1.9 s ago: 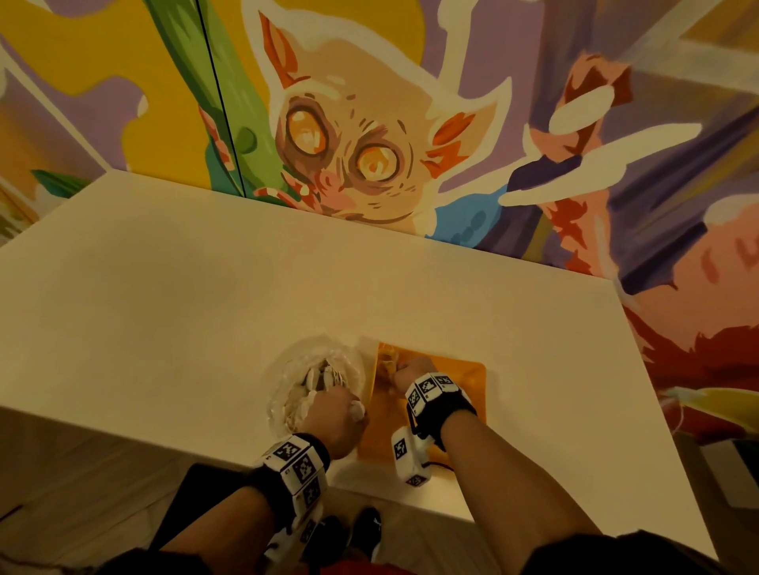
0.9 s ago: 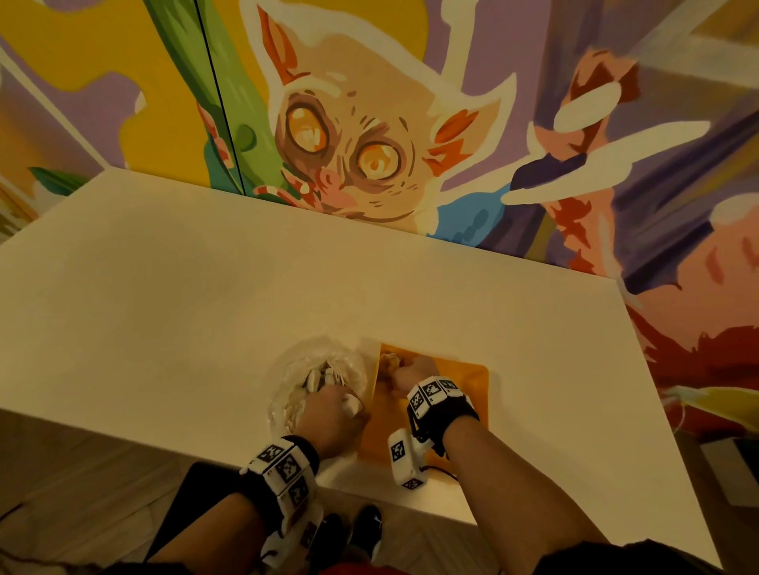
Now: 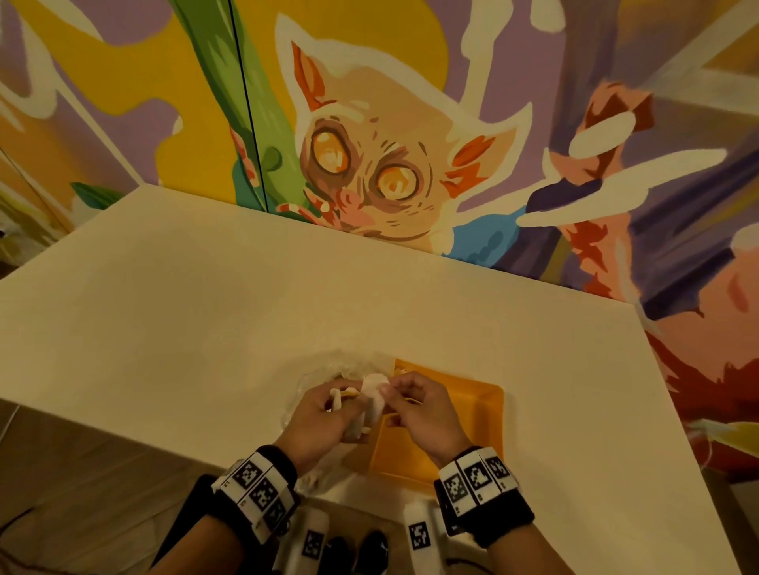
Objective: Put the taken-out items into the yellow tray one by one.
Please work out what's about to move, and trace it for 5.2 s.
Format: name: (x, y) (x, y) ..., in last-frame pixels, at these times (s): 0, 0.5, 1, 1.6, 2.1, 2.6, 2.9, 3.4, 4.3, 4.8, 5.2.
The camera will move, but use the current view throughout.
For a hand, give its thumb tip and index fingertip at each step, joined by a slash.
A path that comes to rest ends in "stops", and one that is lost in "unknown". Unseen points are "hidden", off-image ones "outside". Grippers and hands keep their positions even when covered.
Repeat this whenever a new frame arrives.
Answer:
bunch of white tea bags: (342, 396) (347, 397) (373, 422) (370, 424) (370, 424) (364, 416) (346, 397) (344, 403) (346, 387) (373, 427) (374, 432)
white tea bag: (374, 389) (378, 386) (404, 391) (402, 384) (404, 381) hidden hidden hidden hidden hidden hidden
white tea bag with yellow tag: hidden hidden hidden hidden hidden hidden (359, 393) (367, 389) (379, 389) (409, 392) (405, 386)
left hand: (364, 397)/(372, 393) (373, 391)/(371, 391) (383, 425)/(370, 434) (381, 429)/(365, 441) (382, 430)/(366, 444) (381, 419)/(378, 428) (372, 407)/(376, 396) (366, 409)/(371, 401) (369, 382)/(369, 386) (376, 428)/(364, 440) (375, 434)/(360, 445)
right hand: (381, 385)/(384, 389) (381, 395)/(387, 391) (415, 408)/(410, 405) (401, 372)/(414, 400) (402, 368)/(415, 392) (403, 372)/(410, 386) (368, 385)/(368, 383) (374, 378)/(377, 382) (375, 390)/(379, 394) (412, 400)/(417, 401) (407, 395)/(410, 400)

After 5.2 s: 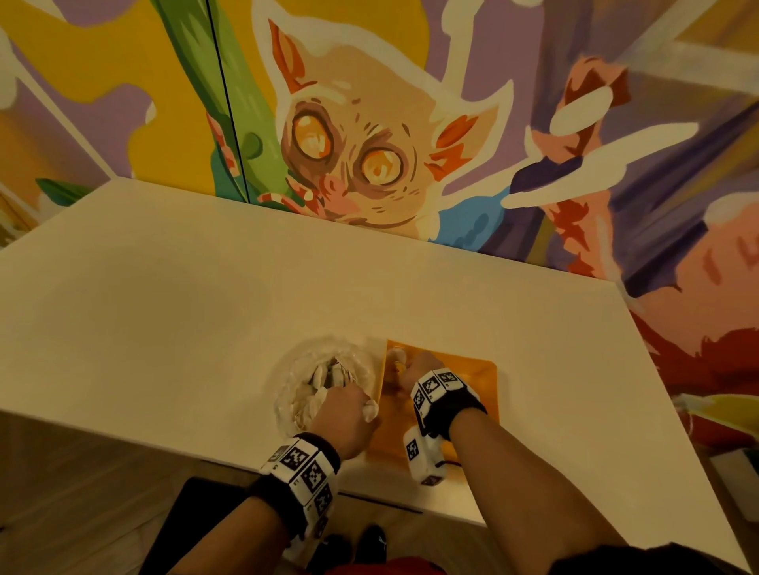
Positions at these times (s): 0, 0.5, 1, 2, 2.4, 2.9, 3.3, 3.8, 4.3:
bunch of white tea bags: (370, 410) (370, 411) (366, 401) (344, 374) hidden hidden hidden hidden hidden
white tea bag: hidden hidden hidden (365, 350) (366, 361) (367, 357) (377, 360) (401, 377) (397, 372)
left hand: (371, 414)/(357, 423) (371, 416)/(356, 420) (370, 407)/(362, 415) (359, 384)/(349, 364) (359, 352)/(361, 356) (360, 347)/(364, 348) (356, 354)/(360, 358) (382, 418)/(363, 427) (381, 420)/(364, 427)
right hand: (401, 375)/(405, 380) (399, 367)/(408, 378) (401, 370)/(410, 380) (368, 339)/(367, 338) (369, 347)/(365, 344) (363, 357)/(362, 355) (377, 360)/(379, 364) (401, 377)/(406, 391) (394, 371)/(403, 380)

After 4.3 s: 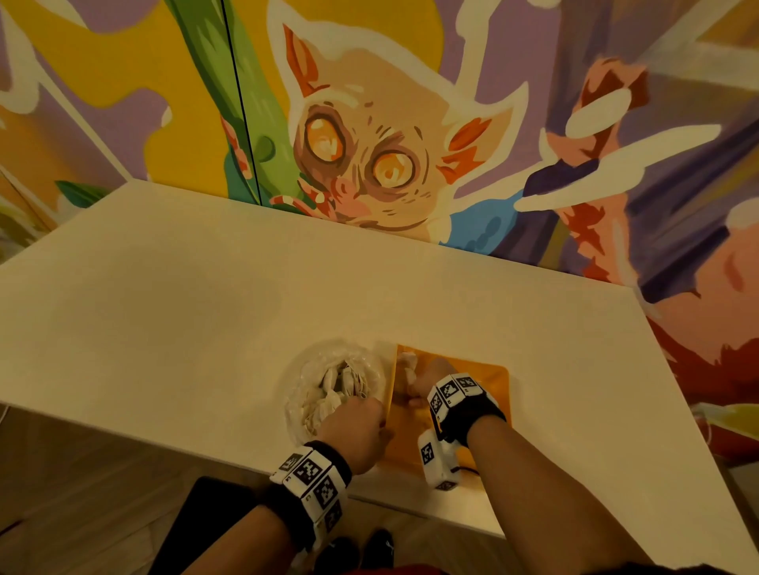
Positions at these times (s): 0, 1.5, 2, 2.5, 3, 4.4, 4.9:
white tea bag with yellow tag: hidden hidden hidden (355, 373) (364, 363) (404, 360) (409, 377)
left hand: (392, 426)/(375, 432) (392, 427)/(379, 431) (371, 362)/(377, 358) (345, 339)/(363, 335) (355, 357)/(362, 352) (367, 360)/(376, 342) (394, 431)/(387, 417)
right hand: (405, 376)/(414, 385) (404, 379)/(416, 386) (404, 359)/(413, 370) (352, 368)/(364, 368) (372, 362)/(375, 361) (399, 362)/(410, 364) (403, 395)/(410, 395)

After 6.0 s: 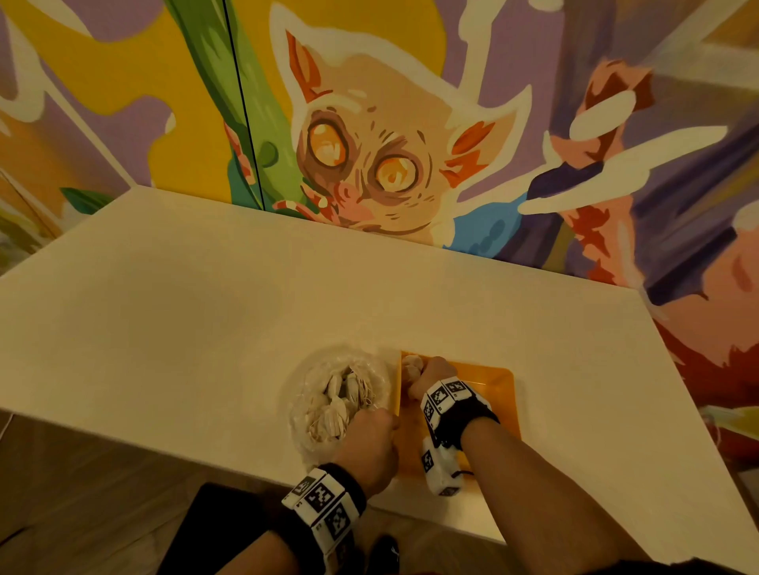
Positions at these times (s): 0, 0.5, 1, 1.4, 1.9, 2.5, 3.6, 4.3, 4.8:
bunch of white tea bags: hidden hidden hidden hidden (350, 382) (334, 377) (328, 366) (333, 363) (342, 371)
white tea bag: hidden hidden hidden hidden hidden hidden hidden (365, 359) (401, 358)
left hand: (386, 437)/(397, 437) (389, 433)/(394, 428) (368, 375)/(360, 382) (367, 386)/(347, 391) (360, 383)/(335, 396) (325, 368)/(314, 378) (348, 364)/(350, 359) (354, 352)/(358, 354) (361, 365)/(365, 372)
right hand: (411, 391)/(422, 385) (405, 383)/(414, 391) (409, 367)/(415, 377) (388, 387)/(380, 381) (380, 383)/(375, 375) (331, 398)/(341, 356) (354, 356)/(353, 364) (362, 359)/(369, 366) (397, 360)/(403, 371)

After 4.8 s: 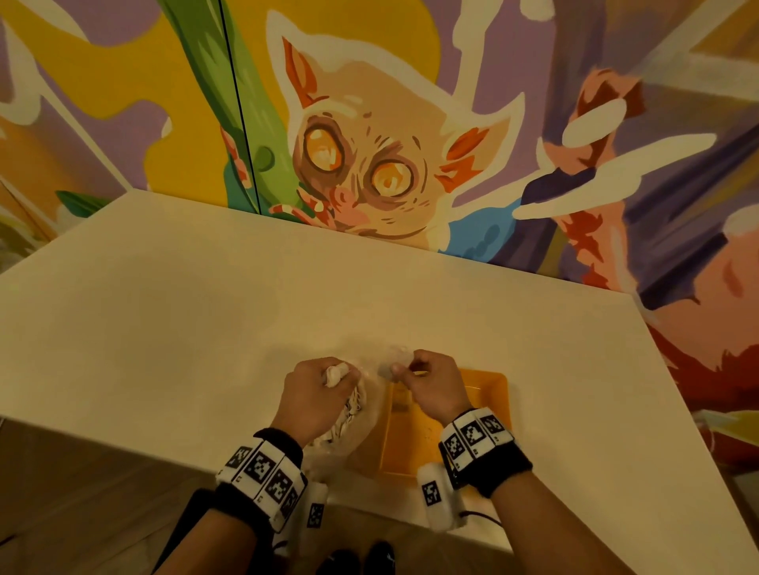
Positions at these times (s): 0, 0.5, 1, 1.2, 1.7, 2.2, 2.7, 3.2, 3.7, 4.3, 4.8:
bunch of white tea bags: (336, 375) (376, 416) (383, 427) (383, 426) (382, 426) (343, 380) (341, 381) (327, 376) (328, 366) (347, 383) (384, 425)
white tea bag: (395, 362) (408, 402) (408, 389) (408, 387) (407, 381) hidden hidden hidden hidden hidden hidden
white tea bag: hidden hidden hidden hidden hidden hidden hidden (352, 358) (373, 367) (400, 365) (410, 398)
left hand: (355, 369)/(359, 376) (388, 418)/(372, 421) (390, 431)/(373, 435) (389, 433)/(369, 438) (386, 437)/(371, 444) (366, 389)/(361, 383) (358, 388)/(359, 384) (338, 379)/(347, 372) (349, 363)/(353, 362) (366, 382)/(366, 385) (382, 434)/(370, 443)
right hand: (392, 364)/(397, 375) (402, 396)/(415, 414) (402, 385)/(419, 394) (402, 390)/(418, 396) (404, 399)/(414, 393) (400, 364)/(409, 376) (351, 368)/(351, 369) (362, 345)/(364, 348) (374, 341)/(368, 341) (403, 366)/(411, 372) (410, 405)/(414, 408)

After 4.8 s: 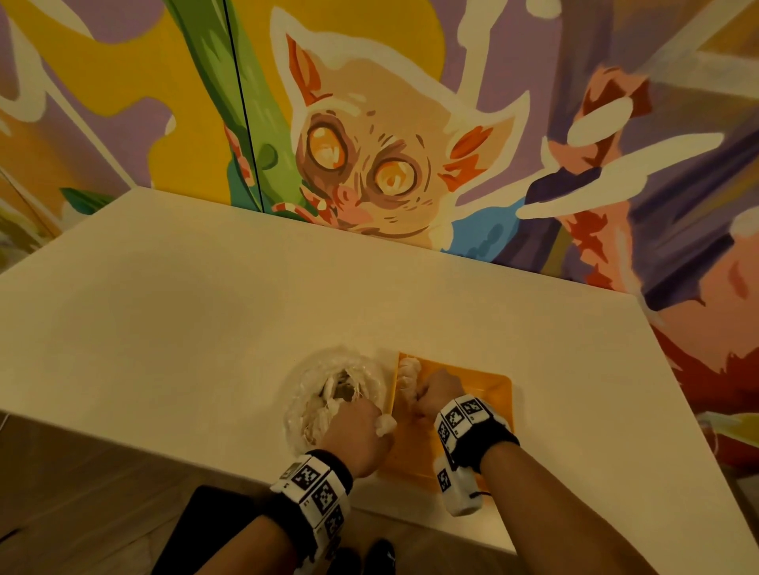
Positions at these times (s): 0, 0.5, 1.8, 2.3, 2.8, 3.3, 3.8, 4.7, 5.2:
bunch of white tea bags: (385, 424) (386, 427) (354, 389) (336, 374) (346, 366) (353, 365) (355, 369) (381, 430) (381, 430)
white tea bag: hidden hidden (361, 383) (374, 368) (382, 372) (381, 369) (389, 376) (409, 399) (406, 398)
left hand: (384, 434)/(371, 442) (383, 436)/(369, 441) (375, 393)/(376, 387) (358, 361)/(364, 366) (370, 360)/(376, 365) (375, 362)/(377, 370) (373, 362)/(377, 370) (386, 436)/(371, 447) (383, 439)/(370, 446)
right hand: (412, 404)/(416, 407) (406, 405)/(421, 396) (364, 379)/(366, 376) (390, 367)/(393, 367) (385, 365)/(388, 362) (383, 371)/(386, 370) (388, 377)/(397, 384) (405, 399)/(424, 403) (405, 407)/(418, 402)

